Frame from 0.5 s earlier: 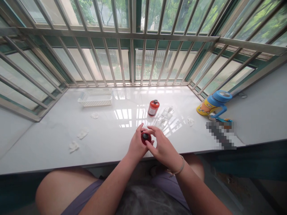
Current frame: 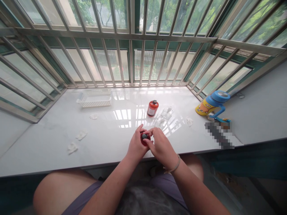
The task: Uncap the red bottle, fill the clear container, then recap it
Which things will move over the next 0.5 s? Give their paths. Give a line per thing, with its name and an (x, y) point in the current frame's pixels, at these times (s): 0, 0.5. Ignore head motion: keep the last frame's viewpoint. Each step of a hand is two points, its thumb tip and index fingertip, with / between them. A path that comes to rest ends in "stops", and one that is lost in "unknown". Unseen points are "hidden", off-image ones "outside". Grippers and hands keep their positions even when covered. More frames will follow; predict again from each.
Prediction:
dark red bottle: (145, 139) (148, 134)
black bottle cap: (144, 137) (148, 130)
left hand: (149, 140)/(143, 125) (153, 137)/(149, 124)
right hand: (147, 139)/(148, 137) (162, 122)/(159, 118)

